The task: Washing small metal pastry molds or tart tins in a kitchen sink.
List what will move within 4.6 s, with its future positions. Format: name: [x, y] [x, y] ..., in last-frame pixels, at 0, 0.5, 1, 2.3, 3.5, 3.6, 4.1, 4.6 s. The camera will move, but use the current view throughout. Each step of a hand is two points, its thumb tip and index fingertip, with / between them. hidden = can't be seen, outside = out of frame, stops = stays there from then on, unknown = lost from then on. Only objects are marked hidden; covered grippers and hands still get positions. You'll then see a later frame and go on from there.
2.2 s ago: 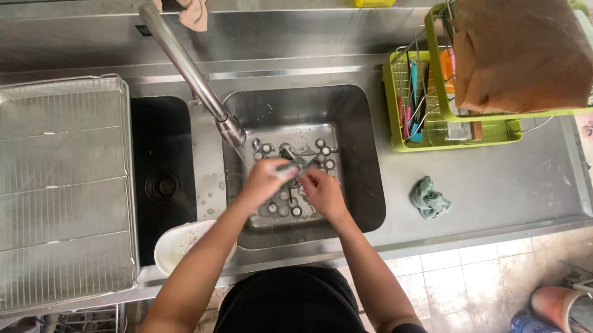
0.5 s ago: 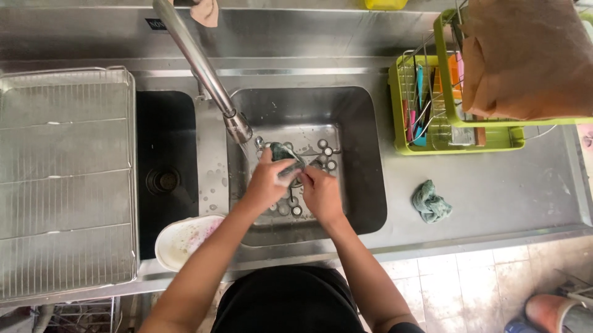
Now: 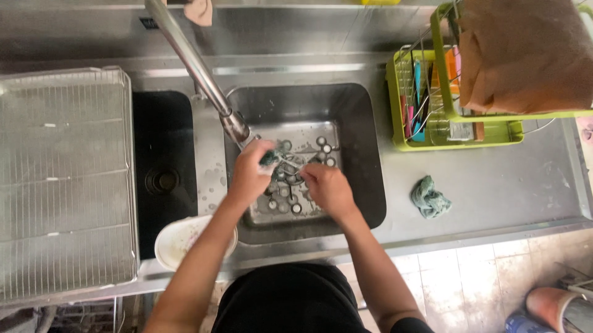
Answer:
dark green scouring pad: [269, 158] [273, 170] [284, 171] [285, 179] [301, 164] [296, 161] [287, 166] [273, 171]
metal wire mixer beater: [288, 166] [290, 173] [294, 171] [286, 143] hidden hidden [309, 195] [291, 166]
left hand: [274, 163]/[276, 148] [270, 176]/[285, 164] [271, 177]/[285, 167] [290, 161]/[290, 158] [304, 171]/[298, 151] [295, 162]/[288, 145] [283, 176]/[287, 154] [273, 172]/[273, 154]
right hand: [301, 173]/[303, 173] [306, 180]/[304, 179] [311, 178]/[307, 177] [297, 173]/[299, 184] [286, 173]/[286, 160] [287, 172]/[283, 161] [286, 181]/[280, 162] [292, 178]/[301, 167]

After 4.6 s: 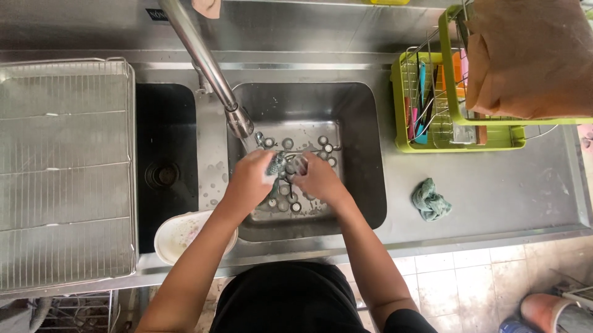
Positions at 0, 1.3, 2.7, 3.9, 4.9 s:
dark green scouring pad: [275, 170] [275, 190] [290, 175] [200, 237] [204, 238]
metal wire mixer beater: [293, 166] [302, 177] [306, 161] hidden [244, 159]
left hand: [275, 171]/[276, 154] [289, 178]/[294, 171] [294, 157]/[292, 151] [216, 228]/[209, 222] [218, 227]/[211, 222]
right hand: [294, 179]/[303, 168] [293, 188]/[297, 178] [297, 160]/[297, 166] [217, 126]/[226, 130] [245, 135]/[234, 132]

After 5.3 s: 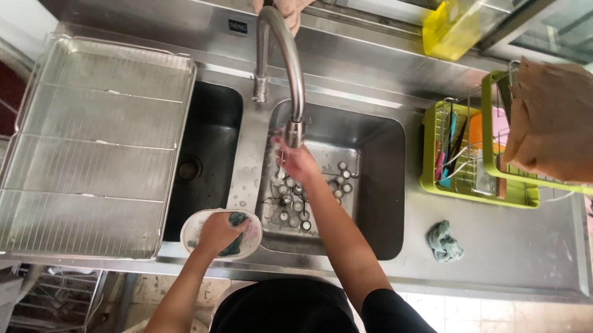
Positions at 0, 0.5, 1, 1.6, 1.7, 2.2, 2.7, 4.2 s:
dark green scouring pad: [234, 231] [235, 229] [239, 227] [240, 228] [245, 228] [254, 242] [240, 229] [233, 220]
metal wire mixer beater: [281, 159] [285, 144] hidden hidden hidden hidden hidden hidden
left hand: [249, 223]/[243, 220] [251, 220]/[238, 219] [254, 217]/[244, 215] [254, 218]/[243, 218] [259, 217]/[250, 219] [268, 230]/[259, 233] [246, 250]/[238, 237] [225, 214]/[223, 208]
right hand: [280, 141]/[278, 131] [282, 153]/[277, 145] [404, 196]/[397, 190] [369, 209]/[368, 206] [358, 232]/[345, 219] [394, 213]/[388, 205] [377, 174]/[377, 170] [303, 184]/[302, 181]

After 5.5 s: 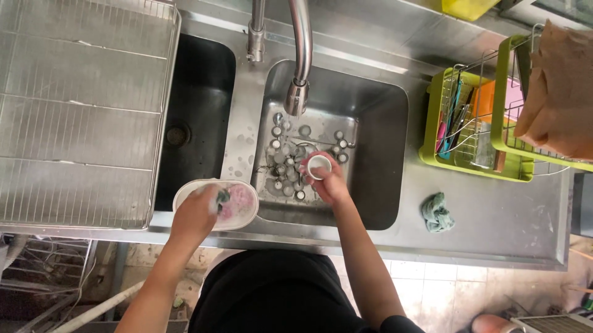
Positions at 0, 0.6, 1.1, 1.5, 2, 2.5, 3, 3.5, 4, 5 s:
dark green scouring pad: [221, 199] [287, 172] [318, 187] [306, 159] [310, 158] [314, 158] [320, 149] [322, 162] [307, 172] [214, 229]
small white cup: [319, 167] [312, 167] [312, 179] [312, 188] [312, 198] [334, 159] [325, 175] [331, 174] [322, 146] [289, 134]
left hand: [214, 211]/[219, 188] [286, 159]/[286, 155] [323, 190]/[324, 183] [315, 171]/[312, 159] [327, 199]/[331, 198] [316, 155]/[317, 150] [324, 156]/[323, 152] [325, 165]/[338, 151] [310, 154]/[306, 151] [228, 210]/[216, 205]
right hand: [313, 168]/[312, 154] [311, 169]/[301, 156] [318, 158]/[305, 165] [323, 154]/[317, 149] [314, 161]/[301, 166] [330, 158]/[324, 145] [311, 192]/[317, 152] [339, 163]/[323, 149] [311, 150]/[322, 135] [279, 129]/[278, 117]

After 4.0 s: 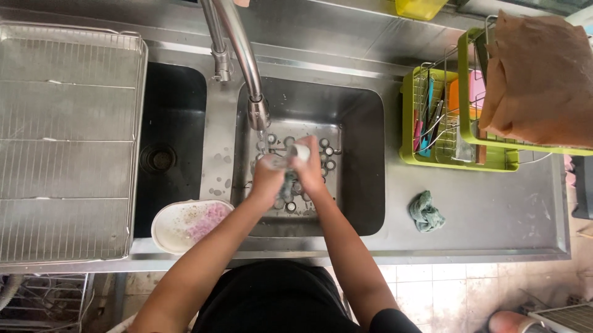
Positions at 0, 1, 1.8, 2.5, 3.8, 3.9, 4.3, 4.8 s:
dark green scouring pad: [286, 180] [202, 246] [201, 242] stops
small white cup: [299, 154] [265, 145] [272, 143] [252, 141] [257, 141] stops
left hand: [287, 163]/[283, 159] [214, 225]/[203, 221] [213, 223]/[207, 223] [213, 221]/[204, 220] [212, 221]/[203, 221] [211, 221]/[203, 222] [212, 220]/[204, 221] [210, 218]/[196, 217]
right hand: [288, 158]/[298, 143] [255, 141]/[253, 129] [261, 140]/[256, 144] [264, 131]/[241, 123] [260, 138]/[255, 134] [248, 146]/[252, 138] [245, 152]/[264, 152] [251, 144]/[262, 141]

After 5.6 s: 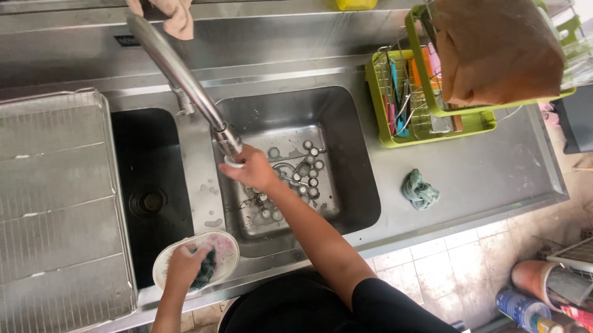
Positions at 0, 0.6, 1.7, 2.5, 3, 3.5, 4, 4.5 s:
dark green scouring pad: [205, 266] [207, 267] [205, 267] [204, 246] [205, 249] [199, 266] [200, 279] [199, 252]
small white cup: [233, 161] [230, 156] [230, 168] [416, 129] [404, 129] stops
left hand: [209, 246]/[199, 248] [211, 247]/[202, 249] [208, 247]/[201, 249] [209, 242]/[199, 239] [216, 256]/[196, 241] [205, 274]/[188, 259] [208, 284]/[190, 273] [200, 248]/[195, 243]
right hand: [221, 169]/[234, 163] [241, 138]/[227, 141] [220, 168]/[227, 156] [407, 129]/[429, 118] [379, 148]/[382, 151] [291, 166]/[290, 165] [305, 169]/[304, 169] [294, 170]/[293, 169]

